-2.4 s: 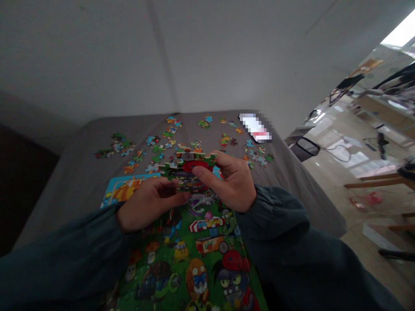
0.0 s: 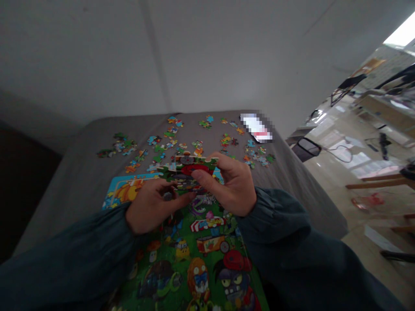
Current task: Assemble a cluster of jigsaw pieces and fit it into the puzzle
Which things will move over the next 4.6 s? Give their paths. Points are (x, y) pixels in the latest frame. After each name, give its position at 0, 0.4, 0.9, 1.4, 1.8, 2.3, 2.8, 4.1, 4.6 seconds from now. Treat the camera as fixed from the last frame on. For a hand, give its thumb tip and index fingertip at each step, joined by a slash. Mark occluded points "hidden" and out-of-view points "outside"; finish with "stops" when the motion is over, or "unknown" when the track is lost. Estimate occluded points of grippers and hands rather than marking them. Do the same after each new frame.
single jigsaw piece: (185, 186) (186, 187) (179, 198) (180, 197) (172, 185) (176, 184) (182, 186) hidden (173, 187)
left hand: (194, 194)/(190, 192) (196, 195)/(188, 197) (187, 205)/(180, 200) (188, 204)/(182, 206) (185, 190)/(175, 204) (187, 190)/(184, 200) (192, 192)/(182, 209) unknown

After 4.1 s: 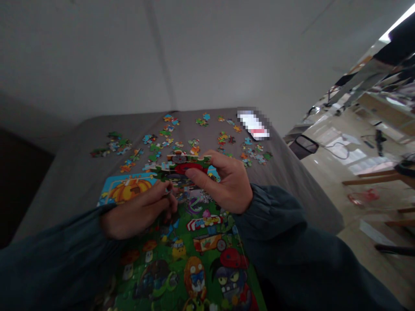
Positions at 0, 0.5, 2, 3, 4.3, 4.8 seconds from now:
single jigsaw piece: hidden (168, 187) (181, 190) (193, 218) stops

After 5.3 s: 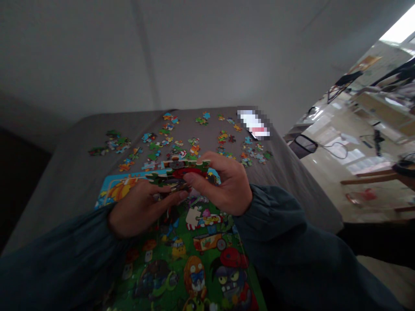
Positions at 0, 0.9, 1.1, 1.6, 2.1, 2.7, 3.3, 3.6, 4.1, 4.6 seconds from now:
right hand: (185, 177)/(190, 182) (184, 181)/(189, 183) (183, 181)/(190, 184) (183, 177)/(190, 180) (180, 184)/(182, 182) (182, 178)/(186, 177) (184, 174)/(184, 174) stops

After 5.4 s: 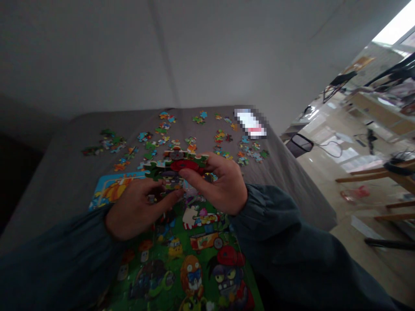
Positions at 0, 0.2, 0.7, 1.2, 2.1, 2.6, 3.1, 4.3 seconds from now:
red and green jigsaw cluster: (177, 166) (178, 167) (179, 165) (179, 165) (177, 169) (177, 171) (174, 172) (170, 172)
left hand: (182, 190)/(168, 207) (182, 190)/(169, 206) (180, 192)/(179, 196) (179, 189)/(178, 192) (180, 185)/(177, 189) (176, 188)/(177, 180) (169, 180)/(169, 180) (168, 181)/(170, 179)
right hand: (180, 175)/(180, 167) (177, 178)/(179, 169) (178, 178)/(177, 165) (180, 178)/(175, 165) (178, 180)/(173, 171) (177, 182)/(176, 172) (175, 183)/(175, 177) (174, 180)/(179, 179)

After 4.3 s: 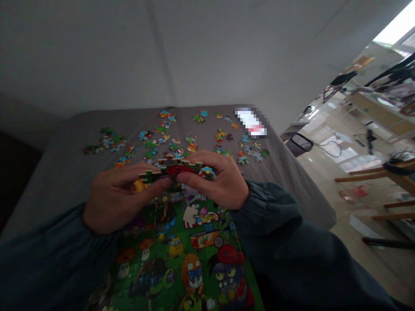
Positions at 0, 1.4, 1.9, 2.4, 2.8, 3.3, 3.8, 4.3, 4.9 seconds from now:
red and green jigsaw cluster: (171, 171) (169, 172) (156, 161) (153, 158) (147, 152) (154, 156) (161, 161) (161, 162) (158, 160)
single jigsaw piece: (190, 216) (190, 216) (190, 216) (189, 214) (179, 197) (181, 177) (179, 179) stops
left hand: (169, 180)/(171, 178) (166, 179)/(166, 177) (152, 168)/(150, 176) (151, 165)/(150, 164) (144, 163)/(142, 162) (154, 165)/(150, 168) (159, 167)/(156, 171) (158, 169)/(154, 179) (154, 168)/(151, 173)
right hand: (176, 179)/(180, 178) (178, 180)/(183, 178) (192, 226)/(182, 210) (187, 217)/(188, 217) (182, 203)/(181, 201) (180, 183)/(177, 178) (175, 189)/(172, 180) (176, 189)/(171, 168) (175, 189)/(173, 156)

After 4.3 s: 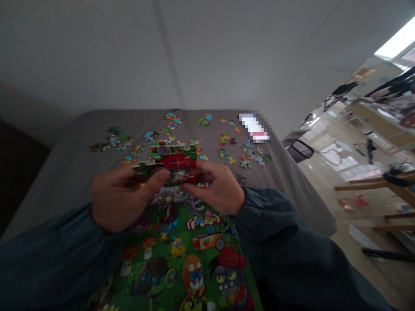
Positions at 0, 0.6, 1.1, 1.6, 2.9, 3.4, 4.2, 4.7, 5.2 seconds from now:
red and green jigsaw cluster: (169, 162) (166, 160) (166, 160) (165, 161) (156, 158) (162, 159) (161, 155) (159, 152) (161, 151)
single jigsaw piece: (187, 179) (186, 180) (186, 180) (186, 182) (212, 183) (209, 184) (207, 170) (204, 169) (200, 171)
left hand: (166, 168)/(161, 178) (163, 167)/(158, 173) (163, 168)/(158, 177) (161, 167)/(158, 176) (153, 166)/(150, 171) (158, 165)/(157, 164) (158, 165)/(159, 163) (157, 162)/(156, 163) (160, 161)/(157, 164)
right hand: (182, 189)/(177, 168) (181, 188)/(180, 156) (182, 188)/(179, 162) (182, 189)/(181, 154) (209, 197)/(207, 184) (210, 196)/(205, 186) (204, 179)/(200, 176) (202, 175)/(203, 165) (198, 180)/(203, 169)

